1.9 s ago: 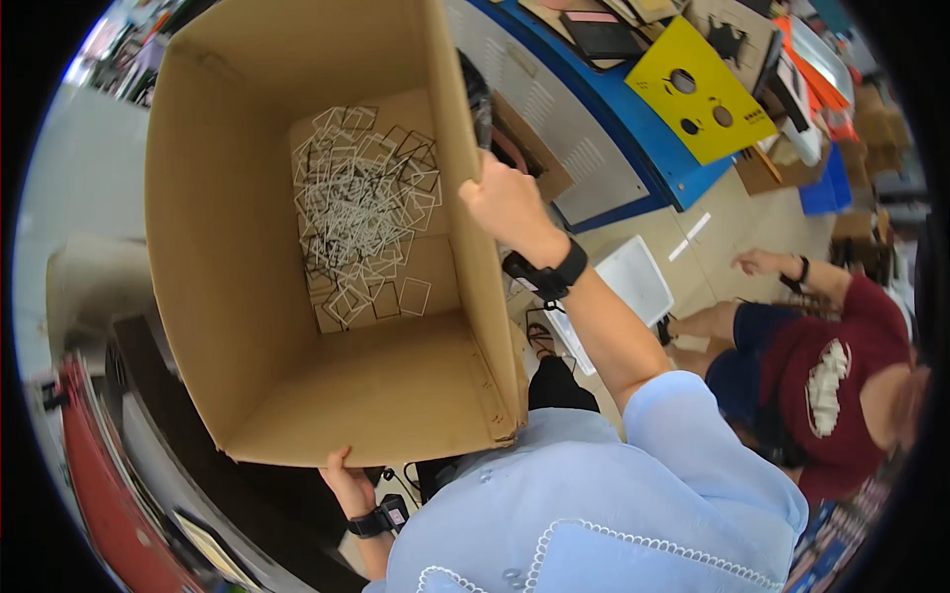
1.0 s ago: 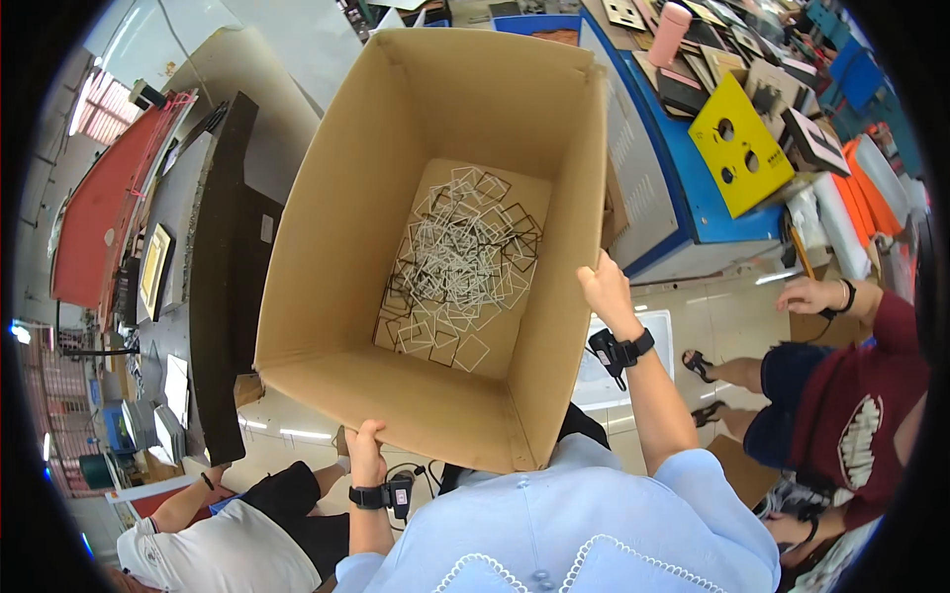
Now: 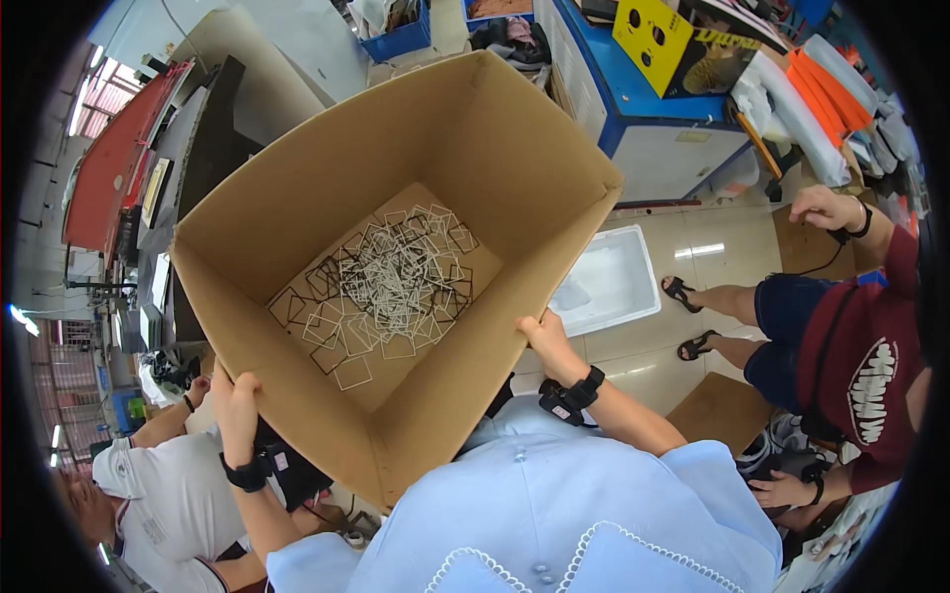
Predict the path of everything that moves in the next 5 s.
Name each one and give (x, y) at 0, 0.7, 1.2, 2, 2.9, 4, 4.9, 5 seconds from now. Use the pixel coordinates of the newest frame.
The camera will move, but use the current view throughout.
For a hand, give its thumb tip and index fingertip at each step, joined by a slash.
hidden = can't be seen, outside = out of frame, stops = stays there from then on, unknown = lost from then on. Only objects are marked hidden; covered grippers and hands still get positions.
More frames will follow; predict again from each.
large cardboard box with red tape: (383, 274) (402, 339) (379, 358) (295, 394) (434, 316) (473, 294) (452, 307) (469, 312)
left hand: (248, 380)/(243, 351) (247, 399)/(236, 366) (251, 362)/(240, 360) (324, 482)/(329, 485) (283, 420)/(302, 407) (197, 343)/(224, 330) (180, 346)/(203, 329) (176, 342)/(199, 325)
right hand: (523, 319)/(515, 316) (509, 364)/(499, 361) (496, 354)/(510, 346) (344, 383)/(344, 353) (547, 446)/(551, 426) (604, 569)/(610, 546) outside/(562, 585) outside/(583, 584)

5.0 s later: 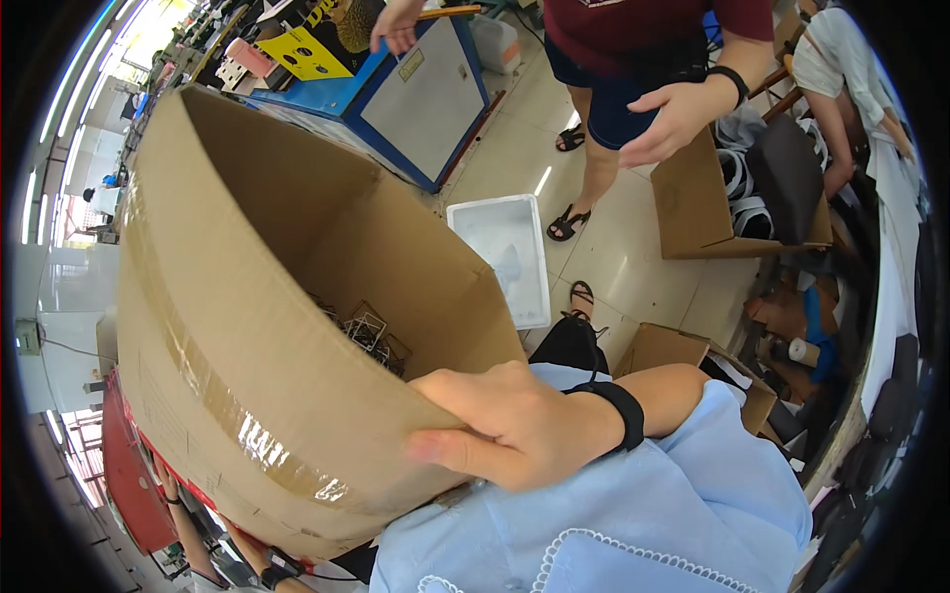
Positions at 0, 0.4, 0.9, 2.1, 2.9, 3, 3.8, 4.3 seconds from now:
large cardboard box with red tape: (304, 319) (374, 299) (453, 245) (446, 192) (414, 208) (414, 209) (399, 207) (426, 221)
left hand: (220, 515)/(232, 498) (212, 493)/(226, 482) (260, 444)/(255, 425) (511, 243)/(444, 210) (259, 317)/(268, 275) (265, 313)/(272, 272) (279, 371)/(268, 352) (373, 389)/(368, 370)
right hand: (423, 449)/(404, 411) (555, 245)/(545, 262) (622, 195)/(605, 201) (637, 249)/(624, 263) (623, 239)/(602, 244) (624, 240)/(603, 245) (630, 253)/(615, 260) (667, 237)/(644, 237)

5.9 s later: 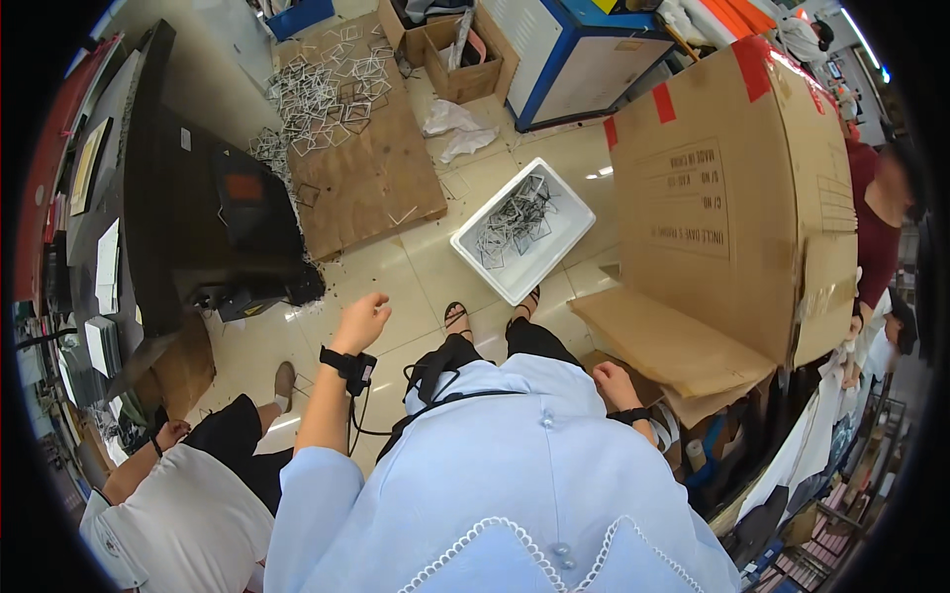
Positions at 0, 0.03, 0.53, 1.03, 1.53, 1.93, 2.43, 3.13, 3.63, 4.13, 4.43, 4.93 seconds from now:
white foam box: (522, 231) (522, 231) (522, 231) (522, 231) (504, 186) (477, 134) (388, 41) (304, 27) (290, 42) (280, 62) stops
left hand: (389, 310)/(385, 301) (389, 311)/(386, 303) (422, 305)/(419, 299) (462, 339)/(441, 314) (452, 326)/(435, 297) (455, 328)/(437, 308) (387, 256)/(378, 257) (364, 138)/(328, 161) (343, 125)/(316, 157) (362, 106)/(341, 139) (289, 83)/(287, 95) (121, 151)/(121, 160)
right hand: (596, 370)/(595, 371) (596, 371)/(595, 371) (579, 314)/(577, 315) (547, 272)/(545, 276) (522, 273)/(524, 278) (538, 245)/(542, 246) (486, 137)/(491, 144) (381, 62)/(393, 68) (351, 59)/(365, 62) (357, 72)/(362, 75) (308, 34)/(312, 40) (140, 69)/(140, 81)

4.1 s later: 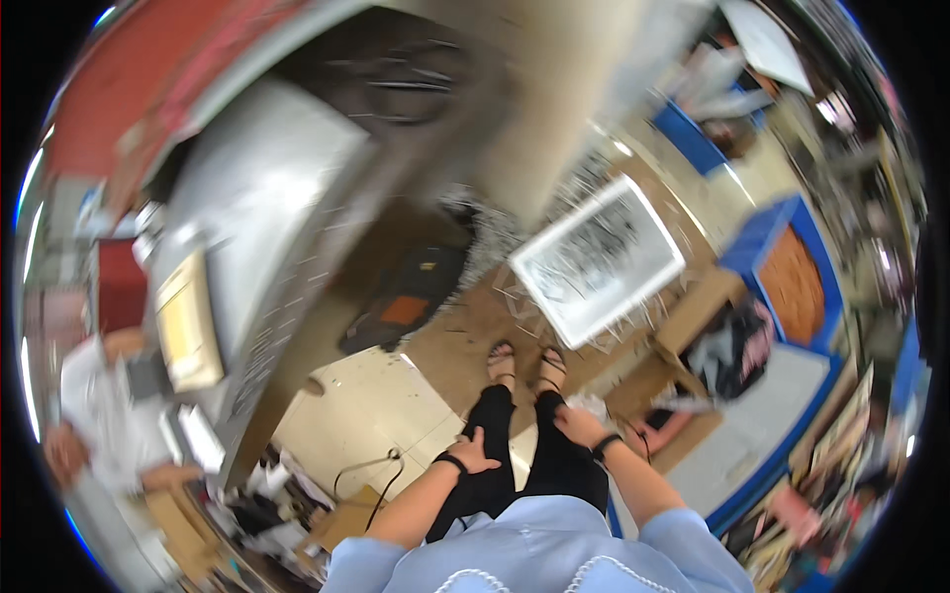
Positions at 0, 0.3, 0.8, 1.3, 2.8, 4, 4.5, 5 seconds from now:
wooden cutting die with yellow centre: (187, 322) (187, 322) (187, 322) (189, 317) (179, 268) (102, 244) (214, 352) (239, 372)
left hand: (498, 465)/(477, 427) (488, 418)/(482, 404) (244, 446)/(242, 431) (187, 365)/(189, 355) (169, 352)/(177, 337) (93, 330)/(96, 316) (239, 449)/(234, 443) (268, 461)/(265, 461)
right hand: (556, 419)/(560, 415) (577, 394)/(576, 387) (301, 372)/(302, 353) (229, 346)/(225, 302) (214, 189)/(232, 181) (115, 143)/(139, 162) (289, 330)/(277, 296) (315, 355)/(320, 337)

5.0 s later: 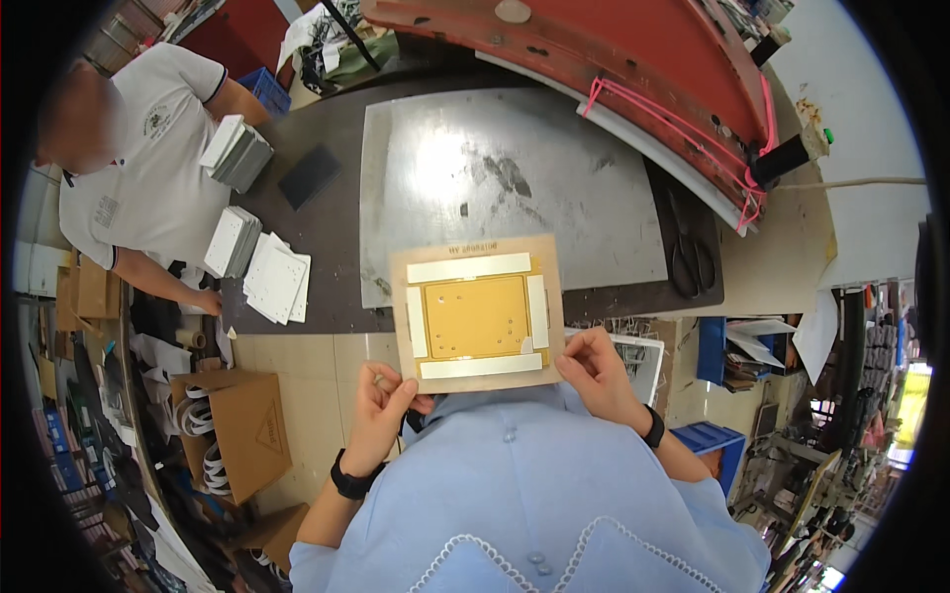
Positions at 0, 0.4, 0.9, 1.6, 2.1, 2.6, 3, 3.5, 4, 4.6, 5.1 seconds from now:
wooden cutting die with yellow centre: (475, 314) (483, 323) (466, 141) (476, 196) (480, 211) (474, 159) (477, 156) (480, 157) (493, 234) (493, 307) (514, 174)
left hand: (411, 380)/(398, 374) (420, 385)/(408, 382) (385, 188)/(389, 178) (392, 238)/(395, 235) (398, 235)/(385, 209) (405, 124)/(396, 130) (408, 115)/(398, 122) (410, 116)/(399, 123) (411, 298)/(413, 287) (427, 374)/(418, 370) (433, 219)/(429, 220)
right hand: (559, 360)/(565, 351) (559, 362)/(565, 354) (555, 161)/(552, 161) (570, 223)/(567, 223) (604, 214)/(590, 218) (532, 178)/(574, 126) (533, 160)/(569, 120) (562, 159)/(573, 126) (585, 258)/(572, 248) (570, 329)/(574, 320) (596, 190)/(592, 187)

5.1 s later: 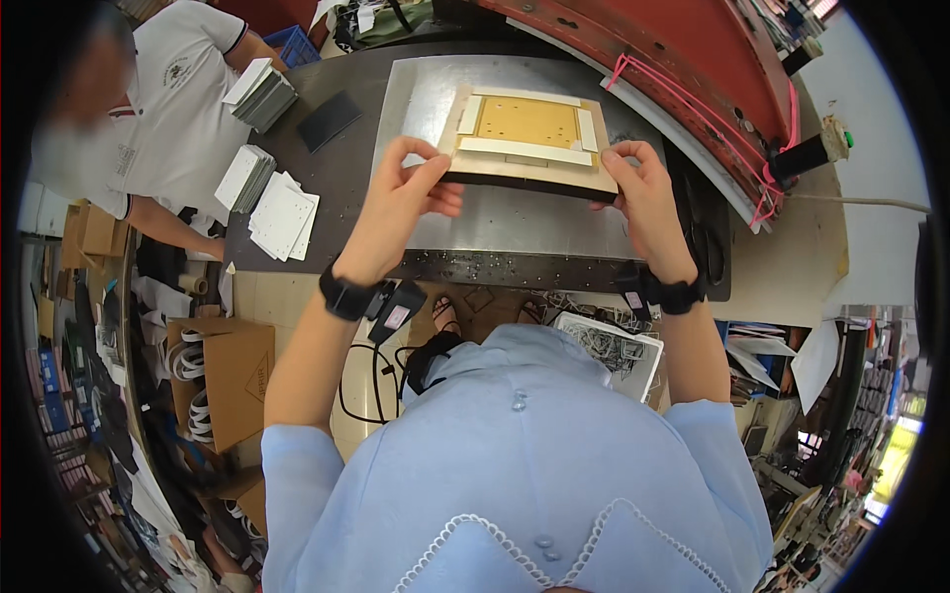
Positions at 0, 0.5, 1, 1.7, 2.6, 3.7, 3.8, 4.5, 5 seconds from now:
wooden cutting die with yellow centre: (528, 133) (529, 220) (528, 284) (506, 243) (516, 97) (526, 153) stops
card with one black and one white side: (328, 120) (328, 120) (328, 120) (328, 120) (328, 120) (328, 120) (328, 120) (322, 111) (438, 211)
left hand: (443, 164)/(440, 167) (436, 263)/(431, 263) (435, 322)/(422, 323) (429, 302)/(420, 297) (414, 73)/(424, 71) (249, 163)/(240, 157) (237, 145)/(229, 140) (334, 131)/(326, 128) (407, 186)/(410, 184)
right hand: (608, 158)/(605, 158) (624, 235)/(617, 231) (621, 290)/(615, 286) (586, 269)/(586, 262) (637, 91)/(606, 88) (538, 216)/(530, 202) (523, 212)/(515, 198) (519, 226)/(510, 217) (512, 207)/(498, 199)

